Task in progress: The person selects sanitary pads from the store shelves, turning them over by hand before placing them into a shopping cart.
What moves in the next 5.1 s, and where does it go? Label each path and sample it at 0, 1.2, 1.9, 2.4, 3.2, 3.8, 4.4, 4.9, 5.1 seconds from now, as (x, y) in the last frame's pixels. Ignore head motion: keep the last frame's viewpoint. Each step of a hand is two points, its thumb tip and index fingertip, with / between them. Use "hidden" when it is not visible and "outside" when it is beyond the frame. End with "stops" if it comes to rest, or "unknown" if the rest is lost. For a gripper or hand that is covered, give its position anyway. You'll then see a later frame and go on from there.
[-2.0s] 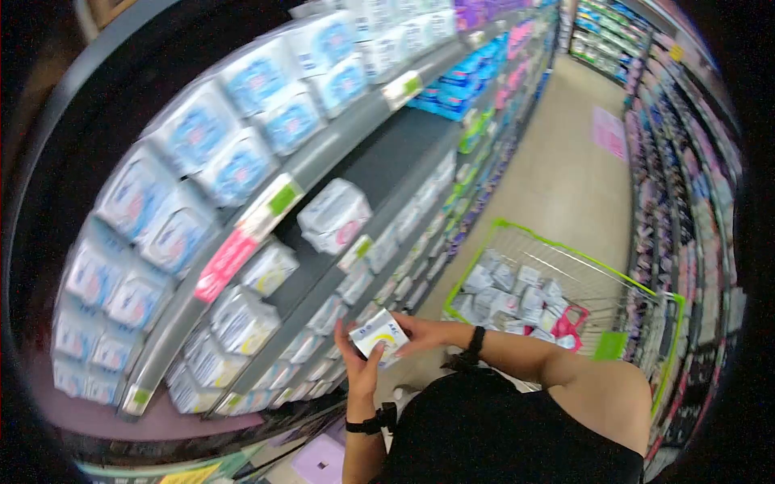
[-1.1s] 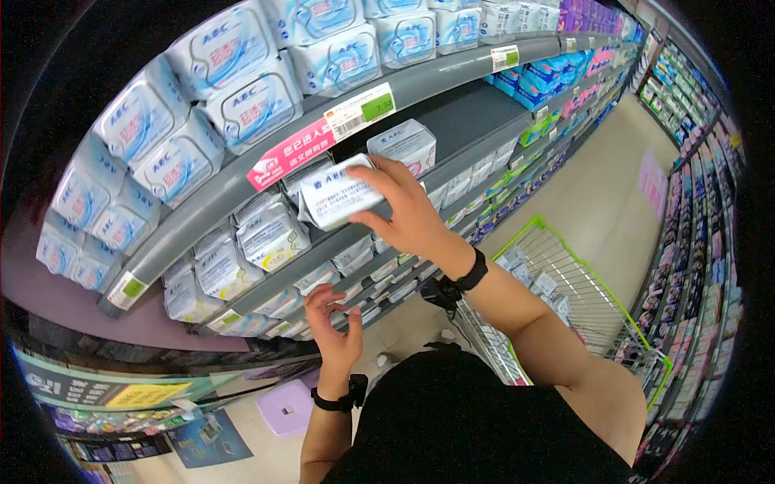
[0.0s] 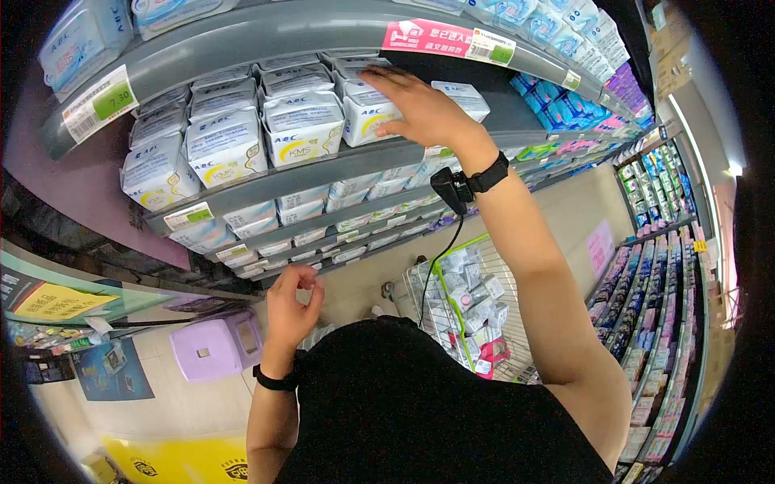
white and yellow ABC pad pack: (369, 113) (350, 90) (361, 89) stops
white and yellow ABC pad pack: hidden hidden hidden hidden (448, 274) (430, 261) (341, 251) (351, 251) (368, 253)
left hand: (319, 284)/(312, 275) (336, 297)/(335, 292) (444, 292)/(446, 286) (460, 300)/(459, 295) (444, 294)/(444, 289) (437, 263)/(431, 239) (345, 269)/(316, 227) (356, 257)/(331, 241) (374, 255)/(349, 235)
right hand: (381, 128)/(365, 73) (386, 102)/(387, 73) (494, 249)/(500, 260) (464, 264)/(475, 262) (459, 261)/(447, 273) (440, 250)/(436, 226) (361, 267)/(349, 206) (381, 240)/(382, 229) (398, 240)/(402, 237)

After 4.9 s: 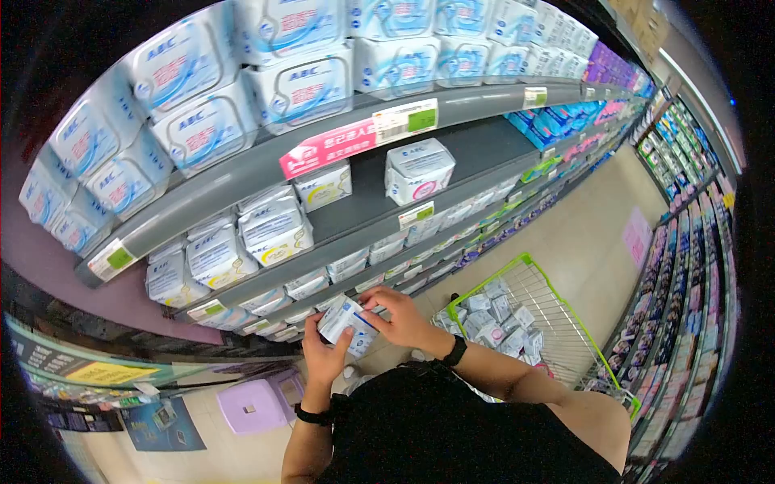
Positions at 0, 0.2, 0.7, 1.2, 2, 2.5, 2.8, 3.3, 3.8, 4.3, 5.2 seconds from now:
white and yellow ABC pad pack: (348, 323) (364, 322) (394, 317) (378, 308) (331, 213) (326, 209) (327, 209) (336, 205) stops
left hand: (350, 330)/(328, 317) (365, 325)/(342, 310) (390, 339)/(385, 318) (382, 334)/(355, 305) (380, 339)/(369, 323) (362, 343)/(351, 329) (367, 343)/(359, 330) (385, 339)/(380, 331) (430, 341)/(426, 334) (459, 343)/(456, 337) (454, 356)/(449, 350)
right hand: (366, 314)/(366, 304) (383, 311)/(388, 307) (416, 297)/(388, 291) (392, 327)/(393, 273) (347, 224)/(318, 199) (335, 227)/(307, 193) (336, 223)/(306, 191) (368, 270)/(369, 261) (498, 295)/(496, 299) (486, 332)/(480, 338) (474, 330)/(480, 326)

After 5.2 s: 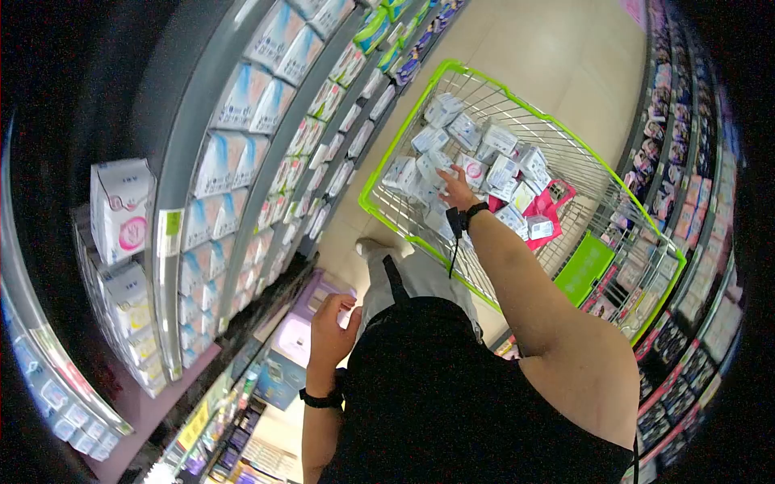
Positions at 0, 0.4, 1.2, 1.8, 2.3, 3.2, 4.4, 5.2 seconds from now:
white and pink ABC pad pack: (436, 190) (432, 190) (385, 340) (323, 412) (314, 423) (383, 414) (315, 433) (282, 419)
left hand: (360, 309)/(352, 302) (380, 317)/(373, 309) (371, 389)/(332, 364) (315, 422)/(304, 414) (312, 435)/(321, 429) (359, 431)/(364, 427) (321, 447)/(293, 438) (296, 434)/(264, 415)
right hand: (436, 182)/(446, 168) (435, 170)/(451, 175) (396, 314)/(371, 324) (341, 414)/(316, 392) (307, 429)/(296, 413) (366, 394)/(366, 393) (305, 409)/(303, 411) (279, 409)/(276, 397)

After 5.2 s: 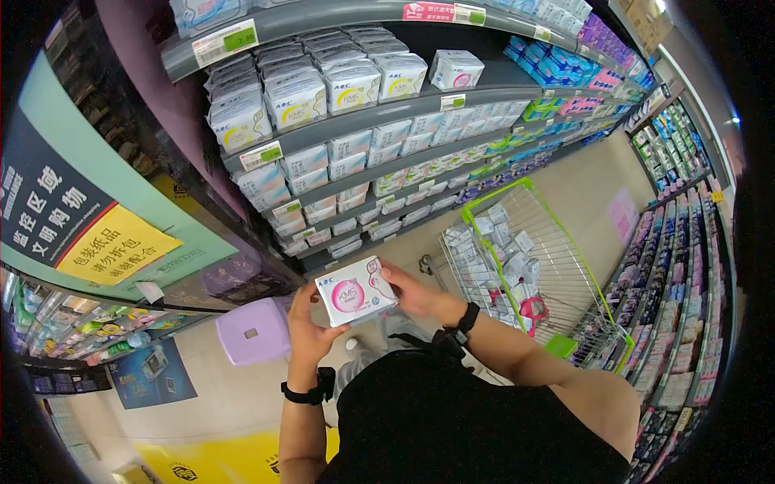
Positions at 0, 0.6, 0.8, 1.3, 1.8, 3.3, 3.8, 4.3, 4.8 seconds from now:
white and pink ABC pad pack: (356, 292) (353, 223) (361, 207) (381, 160) (509, 85) (485, 76) (484, 72) stops
left hand: (355, 325)/(319, 283) (354, 237)/(314, 214) (355, 241)/(327, 221) (386, 174)/(340, 159) (413, 183)/(409, 168) (433, 209)/(433, 196) (427, 222)/(427, 209) (412, 264)/(412, 253) (467, 300)/(467, 293)
right hand: (382, 265)/(362, 266) (380, 224)/(360, 197) (394, 210)/(365, 172) (400, 179)/(383, 137) (536, 88)/(528, 63) (458, 61)/(453, 53) (454, 58)/(446, 62) (500, 131)/(505, 120) (499, 288)/(502, 292)

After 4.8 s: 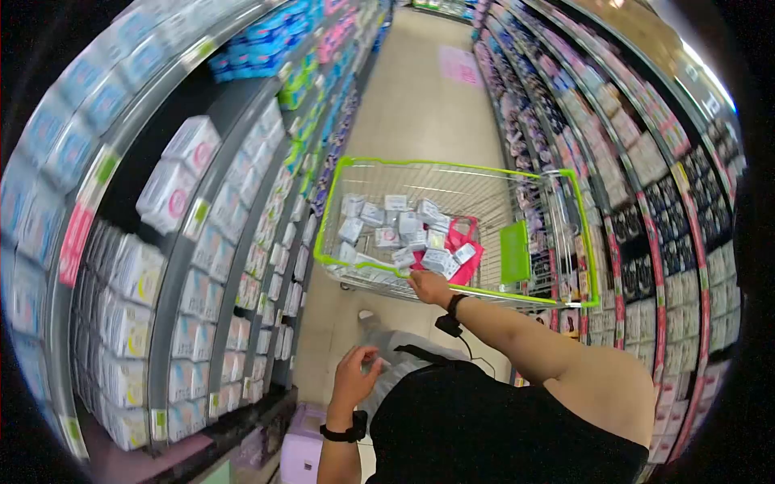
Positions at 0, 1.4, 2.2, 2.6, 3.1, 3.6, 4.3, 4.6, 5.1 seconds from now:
white and yellow ABC pad pack: (409, 223) (422, 203) (429, 219) (401, 259) (334, 353) (273, 467) (97, 406) hidden hidden
left hand: (382, 361)/(376, 352) (445, 282)/(436, 267) (440, 244)/(407, 222) (408, 274)/(366, 261) (331, 360)/(292, 361) (286, 466)/(260, 476) unknown
right hand: (408, 283)/(415, 280) (409, 229)/(412, 217) (428, 215)/(415, 218) (413, 271)/(393, 243) (356, 339)/(332, 316) (289, 447)/(239, 430) (100, 408)/(75, 376) (87, 404)/(71, 372) (91, 393)/(79, 366)

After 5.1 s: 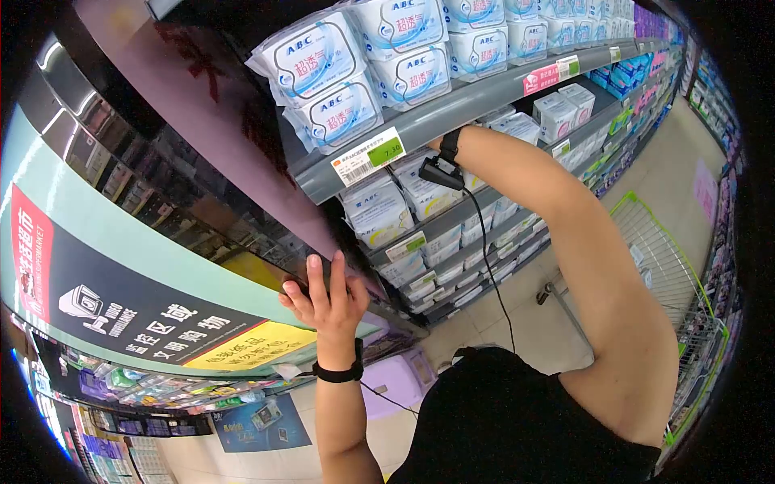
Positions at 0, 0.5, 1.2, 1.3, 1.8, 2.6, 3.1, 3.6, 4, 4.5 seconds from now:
white and yellow ABC pad pack: (629, 320) (629, 320) (629, 320) (629, 320) (629, 320) (629, 318) (629, 307) (613, 320) (527, 345) (516, 228)
left hand: (338, 275)/(337, 256) (338, 275)/(343, 262) (344, 275)/(341, 266) (344, 275)/(340, 265) (453, 371)/(438, 359) (609, 286)/(605, 285) (558, 355)/(553, 353) (625, 320)/(622, 293) (551, 361)/(517, 345) (543, 306)/(515, 292)
right hand: (377, 167)/(371, 144) (372, 171)/(365, 147) (526, 288)/(525, 275) (545, 308)/(543, 302) (628, 312)/(637, 300) (635, 317)/(640, 317) (645, 300)/(635, 306) (621, 296)/(612, 314) (552, 351)/(526, 321) (553, 220)/(528, 185)

